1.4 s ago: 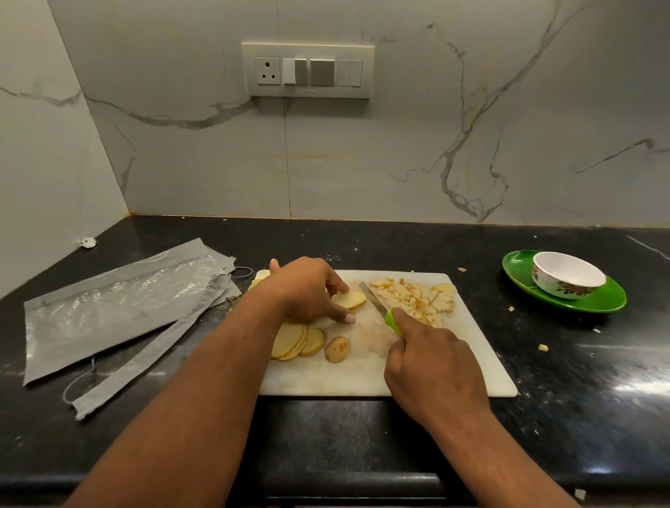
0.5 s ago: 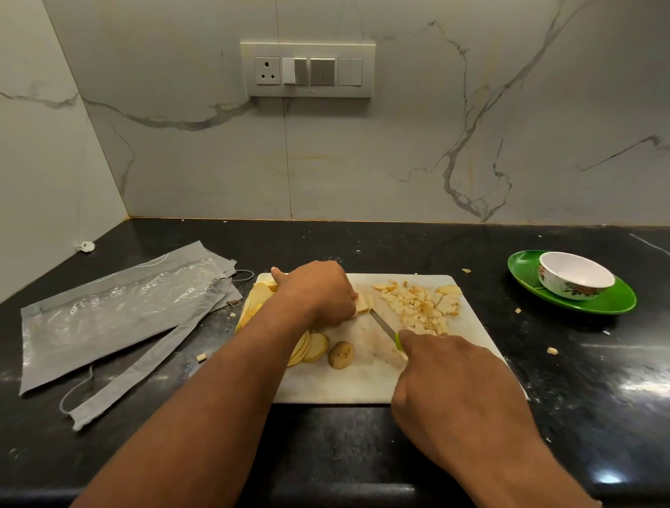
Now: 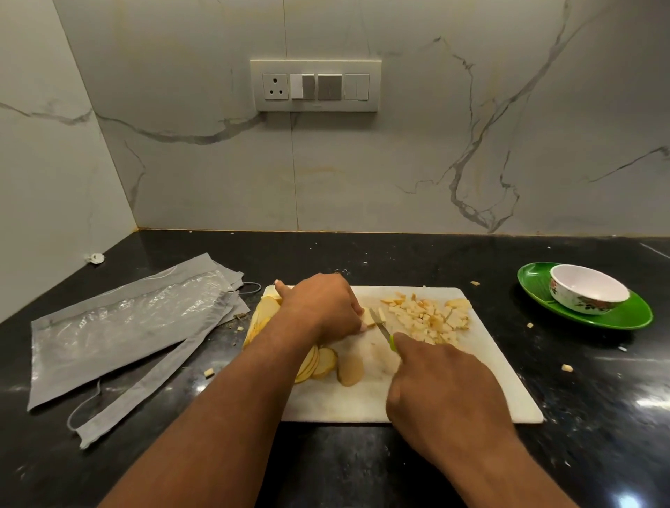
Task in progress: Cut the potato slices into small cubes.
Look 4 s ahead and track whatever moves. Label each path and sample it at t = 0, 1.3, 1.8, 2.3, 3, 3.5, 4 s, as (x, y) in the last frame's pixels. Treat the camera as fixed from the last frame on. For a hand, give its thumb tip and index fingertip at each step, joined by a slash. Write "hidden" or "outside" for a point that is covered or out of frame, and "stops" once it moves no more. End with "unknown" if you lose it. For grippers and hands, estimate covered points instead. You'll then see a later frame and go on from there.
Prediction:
green-handled knife: (389, 338) (392, 350) (375, 323) (382, 323) (386, 327) (374, 348) (364, 325)
right hand: (396, 355)/(386, 316) (400, 368)/(390, 318) (378, 340)/(374, 307) (390, 342)/(386, 298) (390, 344)/(386, 302) (377, 368)/(368, 326) (357, 344)/(360, 307)

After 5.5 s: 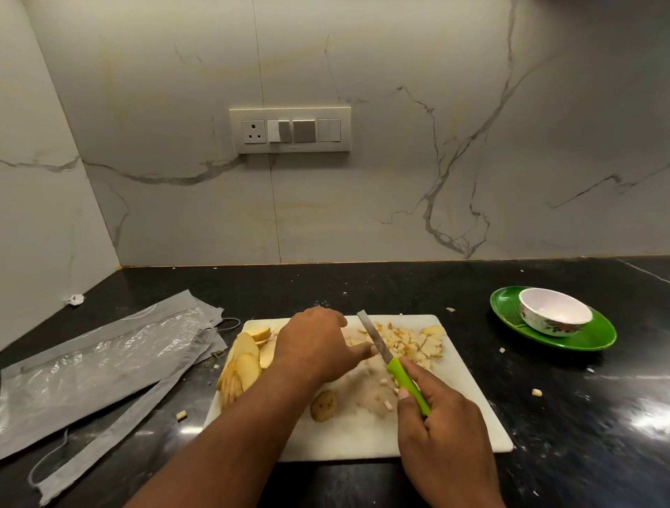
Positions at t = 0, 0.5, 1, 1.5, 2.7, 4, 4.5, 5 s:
green-handled knife: (390, 361) (397, 360) (382, 373) (363, 363) (375, 406) (354, 366) (366, 415) (344, 373)
thin potato slice: (356, 339) (352, 348) (338, 356) (341, 356) (345, 362) (343, 360) stops
left hand: (377, 343)/(346, 317) (359, 353)/(361, 347) (345, 372)/(340, 329) (345, 363)/(342, 343) (342, 360)/(342, 351) (334, 358)/(338, 353) (333, 352)/(339, 349) (331, 357)/(334, 354)
right hand: (400, 388)/(395, 348) (407, 381)/(403, 348) (393, 391)/(383, 348) (367, 380)/(368, 333) (385, 428)/(373, 368) (359, 385)/(352, 348) (375, 429)/(365, 370) (347, 388)/(340, 355)

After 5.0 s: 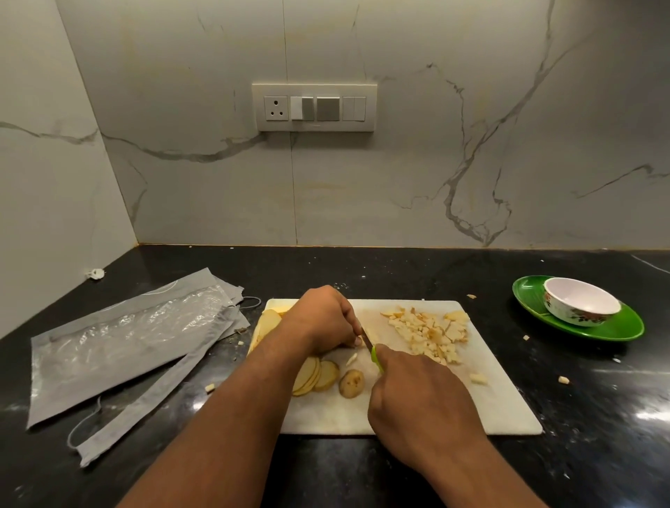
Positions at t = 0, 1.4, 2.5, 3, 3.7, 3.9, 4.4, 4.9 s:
green-handled knife: (374, 353) (390, 367) (380, 377) (354, 346) (372, 366) (402, 357) (396, 359) (383, 373)
left hand: (355, 338)/(358, 335) (356, 338)/(353, 330) (354, 340)/(352, 335) (339, 282)/(345, 288) (358, 316)/(366, 305) (321, 351)/(334, 329) (313, 367)/(328, 337) (333, 360)/(332, 332)
right hand: (379, 367)/(369, 335) (393, 387)/(386, 335) (392, 395)/(384, 342) (357, 360)/(358, 318) (381, 379)/(376, 329) (417, 376)/(408, 326) (411, 371)/(405, 327) (394, 389)/(388, 336)

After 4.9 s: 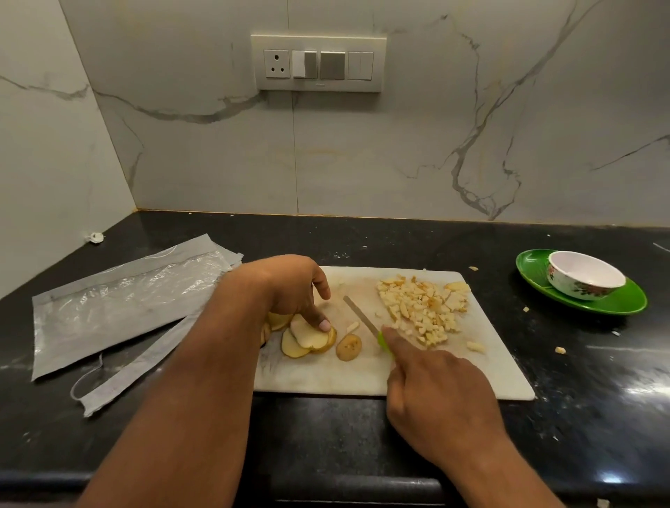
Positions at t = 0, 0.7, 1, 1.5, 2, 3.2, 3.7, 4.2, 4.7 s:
green-handled knife: (380, 337) (414, 342) (416, 349) (363, 377) (427, 357) (388, 333) (373, 319) (373, 310) (397, 348)
thin potato slice: (310, 330) (313, 324) (333, 312) (355, 272) (358, 295) (350, 305) (352, 303) (353, 303) (362, 304)
potato end piece with brown skin: (349, 347) (392, 334) (396, 337) (340, 350) (344, 354) stops
left hand: (331, 325)/(331, 298) (327, 336)/(331, 315) (349, 310)/(341, 302) (360, 267)/(341, 270) (354, 277)/(354, 281) (353, 310)/(353, 296) (354, 311)/(350, 298) (353, 310)/(346, 292) (357, 309)/(354, 293)
right hand: (391, 353)/(387, 302) (427, 364)/(421, 310) (427, 372)/(427, 314) (362, 412)/(367, 340) (437, 375)/(434, 323) (395, 345)/(386, 296) (378, 337)/(371, 290) (381, 323)/(376, 277) (406, 357)/(397, 303)

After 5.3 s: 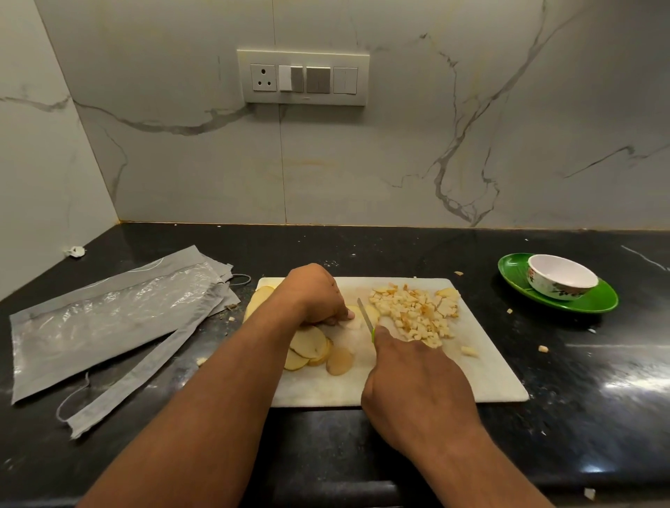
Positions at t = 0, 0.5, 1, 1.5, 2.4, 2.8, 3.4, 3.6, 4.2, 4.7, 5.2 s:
green-handled knife: (374, 334) (373, 324) (387, 356) (374, 331) (389, 371) (389, 333) (394, 376) (381, 339) (419, 338) (443, 320) (439, 323)
thin potato slice: (358, 315) (360, 321) (366, 320) (366, 317) (373, 323) (370, 321) (376, 323) (375, 323) (379, 323) stops
stack of potato slices: hidden (242, 322) (222, 343) stops
left hand: (356, 316)/(340, 311) (352, 311)/(350, 313) (354, 316)/(349, 320) (352, 319)/(345, 319) (350, 318)/(345, 315) (356, 319)/(353, 314) (357, 321)/(353, 312) (354, 322)/(349, 304) (352, 312)/(352, 308) (396, 321)/(378, 303) (401, 333)/(393, 304)
right hand: (376, 356)/(374, 302) (370, 341)/(368, 304) (395, 375)/(384, 315) (381, 349)/(373, 306) (393, 391)/(392, 331) (397, 351)/(394, 302) (399, 395)/(399, 334) (387, 360)/(387, 308) (425, 360)/(426, 305) (450, 347)/(447, 306) (448, 349)/(448, 308)

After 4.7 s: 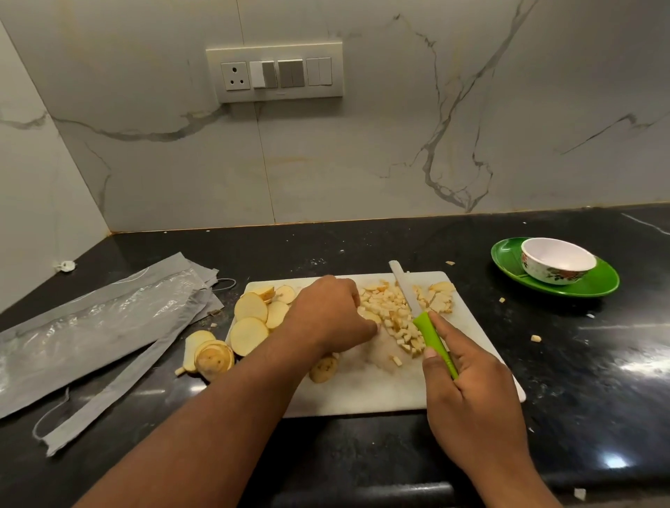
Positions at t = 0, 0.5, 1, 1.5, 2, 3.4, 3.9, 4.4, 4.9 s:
green-handled knife: (420, 316) (416, 319) (415, 320) (396, 333) (368, 339) (375, 396) (347, 343) (362, 370) (373, 397)
thin potato slice: (368, 317) (365, 320) (365, 320) (349, 322) (351, 327) (350, 323) (350, 324) (353, 327) (358, 326)
left hand: (379, 318)/(361, 300) (382, 330)/(375, 300) (385, 330)/(386, 319) (362, 334)/(367, 300) (353, 333)/(352, 316) (339, 317)/(339, 315) (331, 314)/(325, 313) (351, 345)/(331, 328) (356, 351)/(333, 329)
right hand: (427, 345)/(424, 301) (425, 346)/(425, 303) (423, 345)/(426, 303) (407, 356)/(404, 306) (379, 357)/(375, 308) (376, 426)/(374, 354) (354, 366)/(353, 314) (372, 397)/(369, 335) (381, 437)/(374, 361)

